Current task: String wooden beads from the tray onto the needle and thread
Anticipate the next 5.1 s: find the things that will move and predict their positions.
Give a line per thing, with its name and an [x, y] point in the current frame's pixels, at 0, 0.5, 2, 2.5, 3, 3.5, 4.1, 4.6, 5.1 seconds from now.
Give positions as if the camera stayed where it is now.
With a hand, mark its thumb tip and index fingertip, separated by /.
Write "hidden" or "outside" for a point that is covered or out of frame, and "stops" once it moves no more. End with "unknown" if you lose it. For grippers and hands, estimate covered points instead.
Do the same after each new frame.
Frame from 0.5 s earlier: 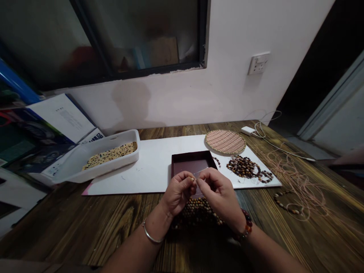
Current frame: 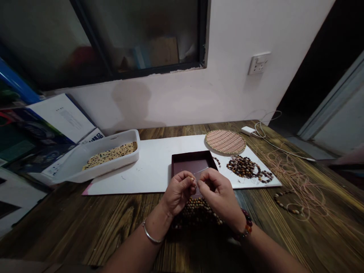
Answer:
right hand: [200, 181]/[202, 189] [197, 181]/[198, 189] [198, 180]/[194, 182] [198, 181]/[194, 186] [198, 182]/[195, 187] [197, 182]/[192, 183] [200, 180]/[193, 175] [200, 179]/[197, 183] [198, 179]/[191, 178]

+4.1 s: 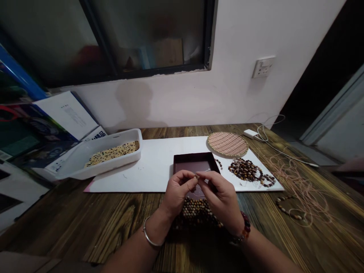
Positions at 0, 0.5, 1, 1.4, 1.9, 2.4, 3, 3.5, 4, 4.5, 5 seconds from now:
thin thread with beading needle: [198, 175] [199, 176] [199, 176] [195, 176] [194, 177] [192, 175] [189, 174] [190, 174] [196, 179] [196, 174] [198, 176]
left hand: [197, 179]/[194, 179] [198, 180]/[195, 180] [199, 180]/[196, 180] [195, 175]/[194, 181] [186, 169]/[186, 174] [187, 168]/[187, 174] [180, 164]/[178, 169] [178, 163]/[176, 169] [198, 175]/[197, 177] [191, 171]/[188, 176] [185, 175]/[187, 169]
right hand: [202, 182]/[196, 176] [202, 181]/[199, 184] [201, 181]/[194, 179] [200, 179]/[194, 179] [201, 179]/[196, 171] [194, 181]/[194, 175] [198, 179]/[195, 175] [199, 178]/[198, 174] [199, 178]/[198, 180] [205, 172]/[204, 178] [203, 173]/[203, 178]

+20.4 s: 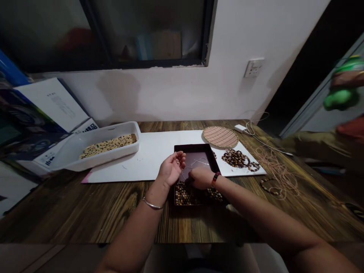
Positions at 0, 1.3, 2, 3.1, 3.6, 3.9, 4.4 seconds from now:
thin thread with beading needle: [195, 162] [198, 162] [190, 161] [184, 156] [189, 157] [187, 158] [186, 166]
left hand: [178, 154]/[181, 152] [188, 157]/[187, 158] [194, 162]/[193, 163] [179, 151]/[178, 151] [183, 152]/[183, 154] [182, 152]/[183, 154] [180, 154]/[182, 153]
right hand: [194, 182]/[192, 182] [203, 183]/[201, 185] [193, 162]/[190, 165] unknown

